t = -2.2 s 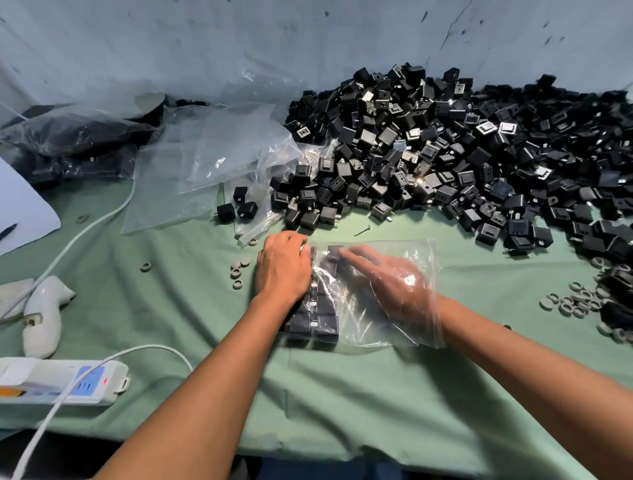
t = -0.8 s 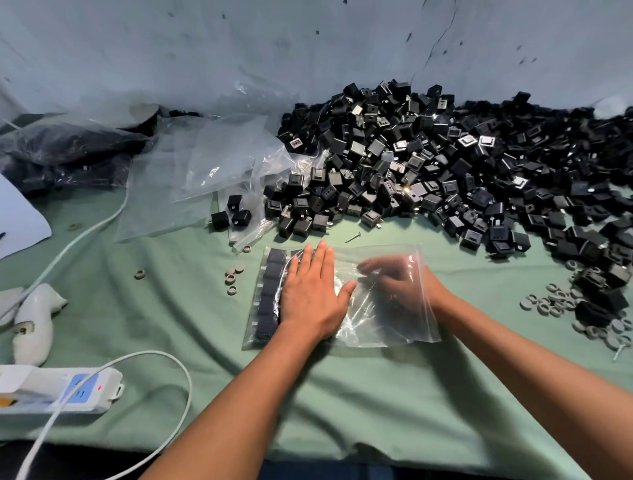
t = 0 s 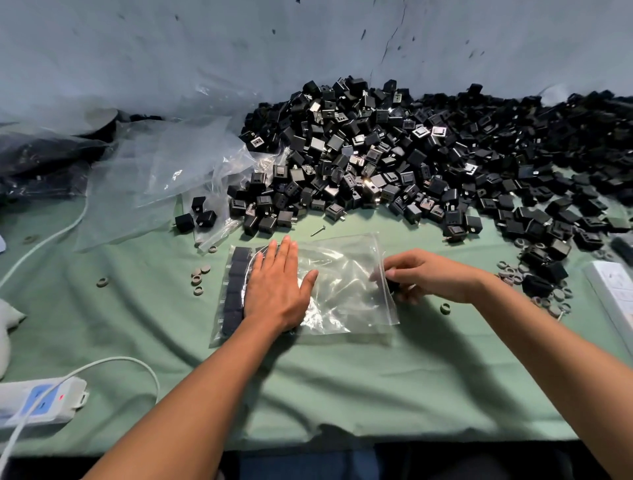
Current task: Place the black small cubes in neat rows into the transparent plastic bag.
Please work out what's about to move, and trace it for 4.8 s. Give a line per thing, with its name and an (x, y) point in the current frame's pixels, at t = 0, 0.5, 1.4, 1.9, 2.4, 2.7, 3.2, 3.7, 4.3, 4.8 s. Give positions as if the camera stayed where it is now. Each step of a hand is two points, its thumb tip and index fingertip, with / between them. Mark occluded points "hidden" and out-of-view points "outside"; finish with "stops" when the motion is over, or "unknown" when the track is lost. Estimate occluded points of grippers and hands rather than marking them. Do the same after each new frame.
small black cube: (394, 285) (340, 292) (333, 302) (320, 300) (316, 312) (313, 315) (308, 321) hidden hidden hidden
small black cube: (454, 234) (454, 234) (454, 234) (454, 234) (454, 234) (454, 234) (454, 234) (454, 234) (428, 246) (344, 294)
left hand: (313, 268)/(290, 238) (306, 266)/(291, 238) (300, 268)/(292, 238) (300, 269)/(291, 238) (299, 268)/(291, 237) (300, 269)/(292, 238) (264, 236)/(264, 219) (326, 278)/(315, 247) stops
right hand: (388, 275)/(375, 282) (347, 299)/(331, 293) (330, 295)/(332, 297) (327, 294)/(317, 288) (315, 307)/(318, 304) (311, 309)/(318, 308) (317, 311)/(315, 310) (385, 282)/(377, 286) (421, 248)/(427, 244) (350, 287)/(339, 289)

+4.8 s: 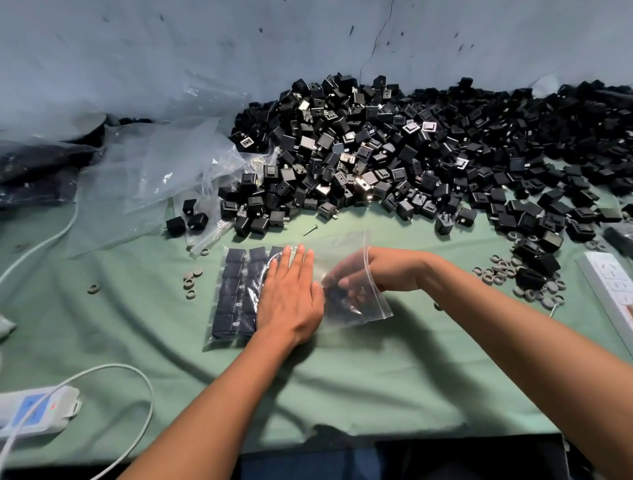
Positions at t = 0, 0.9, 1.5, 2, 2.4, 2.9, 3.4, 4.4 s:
small black cube: (336, 293) (307, 297) (297, 302) hidden hidden hidden hidden hidden
small black cube: (444, 225) (444, 225) (444, 225) (444, 225) (416, 232) (349, 268) (311, 277) (307, 283)
left hand: (315, 280)/(308, 246) (273, 268)/(270, 242) (274, 268)/(270, 242) (300, 266)/(279, 238) stops
right hand: (342, 286)/(331, 288) (300, 285)/(314, 291) (301, 296)/(304, 294) (387, 246)/(384, 249) (416, 239)/(413, 223) (344, 286)/(338, 275) (314, 278)/(311, 273) (306, 276)/(297, 272)

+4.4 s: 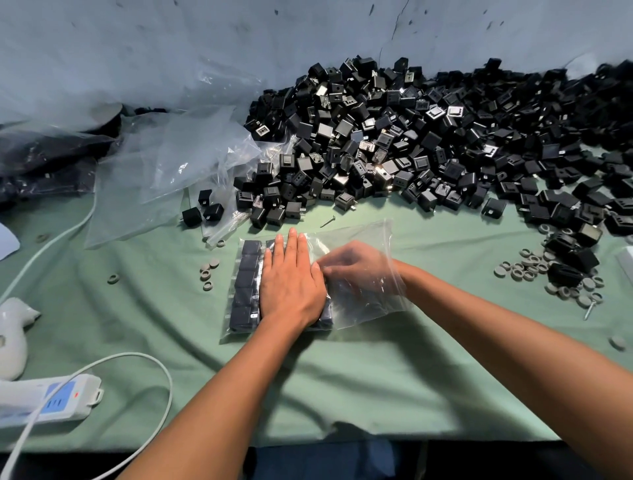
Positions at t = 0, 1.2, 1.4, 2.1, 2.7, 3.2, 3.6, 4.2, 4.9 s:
small black cube: hidden (377, 273) (347, 266) (331, 262) (321, 259) stops
small black cube: (344, 201) (344, 201) (344, 201) (344, 201) (344, 201) (344, 201) (344, 201) (358, 215) (351, 267)
right hand: (324, 269)/(315, 265) (374, 272)/(373, 273) (354, 269)/(366, 269) (329, 253)/(334, 263) (318, 253)/(309, 252) (315, 256)/(321, 256) (402, 227)/(399, 233) (358, 217)/(357, 210) (358, 269)/(351, 261)

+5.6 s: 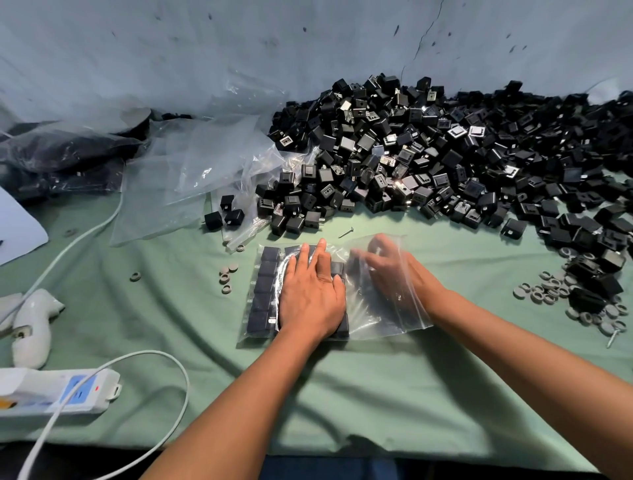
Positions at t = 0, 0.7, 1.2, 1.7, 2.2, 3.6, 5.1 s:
small black cube: (354, 262) (348, 257) (334, 252) (330, 256) (330, 257) hidden hidden
left hand: (337, 274)/(323, 241) (336, 273)/(321, 236) (288, 243)/(294, 243) (289, 250)/(289, 255) (313, 249)/(307, 249) (355, 275)/(345, 241) (363, 287)/(348, 253)
right hand: (358, 271)/(354, 261) (360, 269)/(345, 253) (349, 260)/(344, 251) (345, 264)/(336, 265) (343, 270)/(344, 273) (455, 238)/(445, 229) (387, 289)/(387, 298)

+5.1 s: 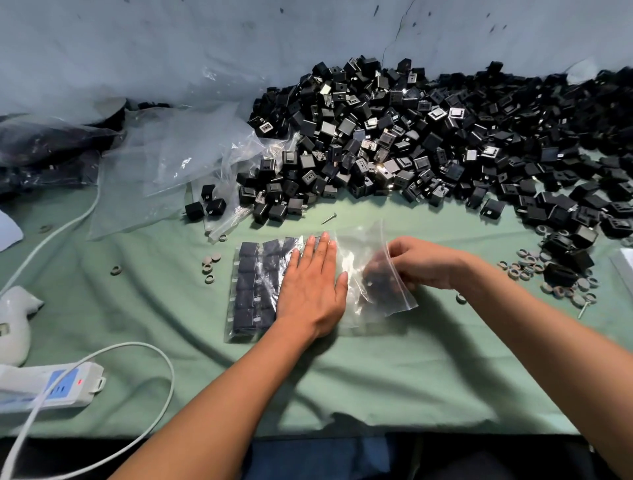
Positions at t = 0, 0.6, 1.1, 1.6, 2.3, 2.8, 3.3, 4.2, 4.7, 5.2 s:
small black cube: (376, 281) (355, 296) (351, 309) (348, 311) (350, 304) (347, 311) (351, 303) (355, 310) stops
small black cube: hidden hidden hidden hidden hidden hidden hidden hidden (400, 179) (406, 249)
left hand: (344, 270)/(331, 238) (342, 271)/(331, 237) (336, 259)/(330, 235) (333, 255)/(326, 231) (332, 248)/(328, 231) (311, 237)/(324, 230) (314, 237)/(326, 231) (343, 255)/(334, 236) (351, 264)/(334, 234) (346, 254)/(330, 229)
right hand: (369, 272)/(370, 281) (362, 295)/(357, 291) (359, 307)/(361, 301) (347, 309)/(345, 305) (356, 300)/(348, 298) (350, 308)/(345, 296) (352, 303)/(344, 293) (362, 288)/(374, 289) (396, 200)/(401, 173) (410, 262)/(398, 247)

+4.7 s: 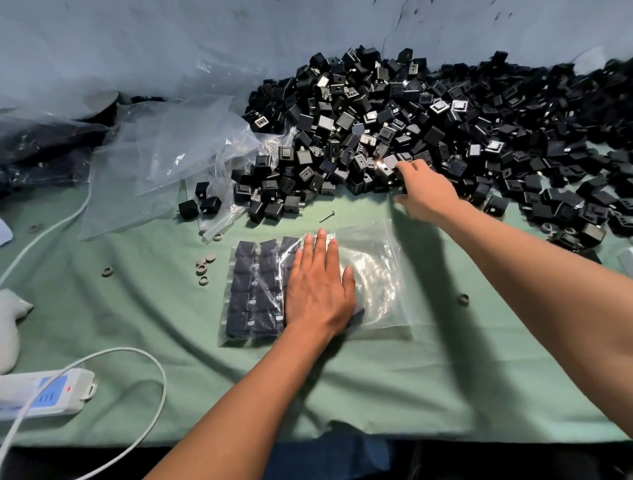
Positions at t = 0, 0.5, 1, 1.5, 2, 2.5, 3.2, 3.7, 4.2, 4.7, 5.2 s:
small black cube: (401, 175) (406, 249) (355, 281) (347, 294) stops
small black cube: hidden (412, 201) (412, 201) (412, 201) (412, 201) (413, 212) (357, 268) (343, 274) stops
small black cube: hidden hidden hidden hidden hidden hidden hidden hidden hidden (383, 179) (407, 271)
left hand: (349, 265)/(331, 233) (343, 256)/(327, 229) (317, 259)/(312, 235) (317, 259)/(311, 234) (317, 260)/(311, 234) (317, 261)/(311, 235) (315, 260)/(311, 234) (315, 260)/(310, 235) (315, 261)/(311, 235) (315, 261)/(311, 234) (320, 262)/(311, 231)
right hand: (396, 197)/(401, 169) (410, 263)/(397, 247) (367, 289)/(353, 271) (353, 292)/(348, 283) (407, 230)/(400, 230) (403, 220)/(411, 215) (358, 269)/(356, 263) (343, 270)/(345, 270) (387, 249)/(383, 251) (369, 188)/(373, 173) (406, 268)/(393, 262)

